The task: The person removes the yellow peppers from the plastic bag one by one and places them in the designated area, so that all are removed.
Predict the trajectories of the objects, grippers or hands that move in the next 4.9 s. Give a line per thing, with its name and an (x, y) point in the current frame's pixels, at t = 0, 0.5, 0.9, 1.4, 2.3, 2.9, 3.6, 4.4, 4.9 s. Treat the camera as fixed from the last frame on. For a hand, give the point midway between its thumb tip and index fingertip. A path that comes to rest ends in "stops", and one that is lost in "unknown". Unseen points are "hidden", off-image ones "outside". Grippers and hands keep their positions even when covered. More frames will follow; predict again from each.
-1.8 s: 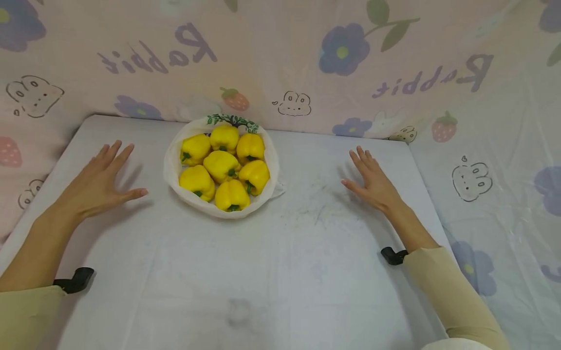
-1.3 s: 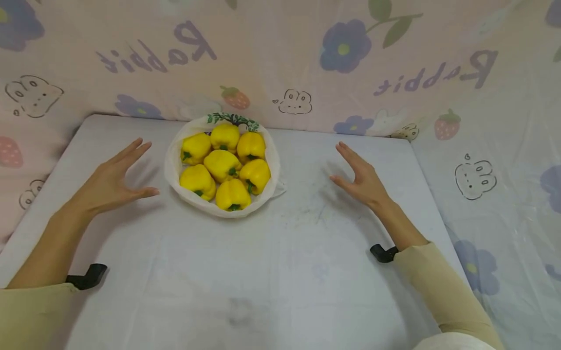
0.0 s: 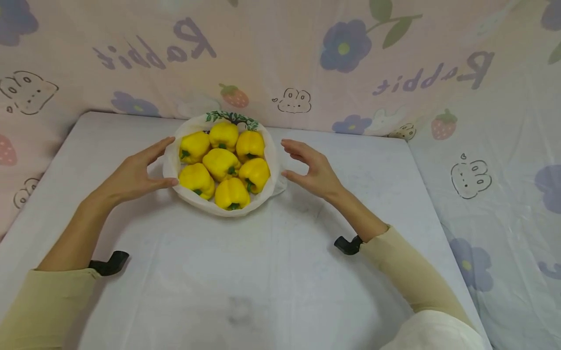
yellow bell pepper: (254, 174) (254, 174) (254, 174) (255, 174) (254, 174) (260, 165) (279, 146) (303, 137) (312, 137)
right hand: (285, 158) (267, 161) (261, 164) (257, 169) (256, 171) (262, 162) (281, 143) (307, 133) (317, 132)

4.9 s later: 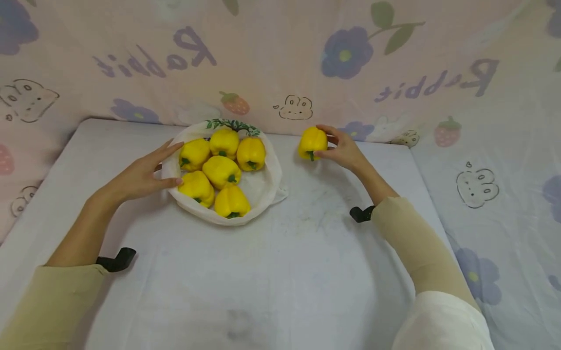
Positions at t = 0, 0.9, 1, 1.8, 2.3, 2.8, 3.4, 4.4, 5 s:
right hand: (318, 139) (319, 139) (319, 138) (318, 135) (324, 130) (320, 121) (298, 121) (260, 138) (254, 143)

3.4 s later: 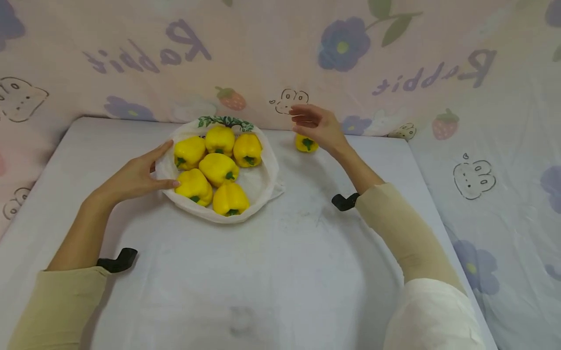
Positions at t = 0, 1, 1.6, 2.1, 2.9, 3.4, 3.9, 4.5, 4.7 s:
yellow bell pepper: (247, 151) (247, 151) (247, 151) (248, 151) (248, 151) (250, 144) (257, 137) (274, 131) (280, 128)
right hand: (295, 117) (257, 134) (251, 139) (248, 142) (249, 144) (251, 138) (257, 132) (275, 125) (281, 122)

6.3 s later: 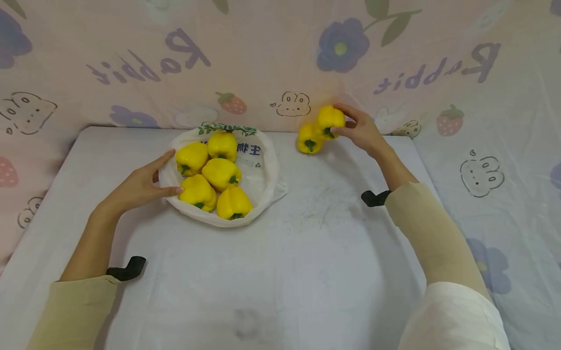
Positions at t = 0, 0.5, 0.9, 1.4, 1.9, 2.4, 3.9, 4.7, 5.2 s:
yellow bell pepper: (330, 122) (337, 128) (339, 133) (336, 141) stops
right hand: (335, 115) (345, 120) (344, 127) (342, 134) (340, 134) (341, 132) (325, 142) (297, 155) (277, 162)

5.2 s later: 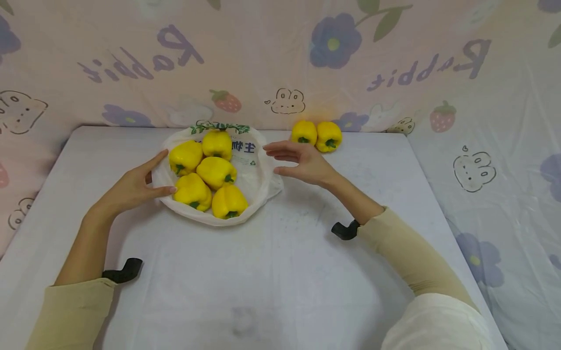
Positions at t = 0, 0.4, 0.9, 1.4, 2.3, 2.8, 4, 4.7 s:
yellow bell pepper: (229, 202) (229, 202) (229, 202) (229, 202) (228, 200) (230, 196) (254, 159) (282, 142)
right hand: (271, 159) (256, 168) (241, 181) (234, 191) (227, 199) (229, 195) (257, 153) (286, 135)

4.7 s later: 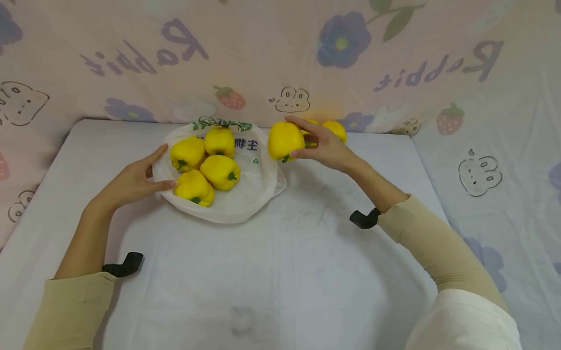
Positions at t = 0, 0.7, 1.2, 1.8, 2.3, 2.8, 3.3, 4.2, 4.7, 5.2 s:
yellow bell pepper: (286, 141) (311, 130) (332, 117) (350, 116) (358, 121) (362, 130) (359, 137) stops
right hand: (291, 134) (317, 119) (339, 109) (360, 105) (369, 110) (373, 119) (369, 127) (368, 129) (367, 127) (360, 119)

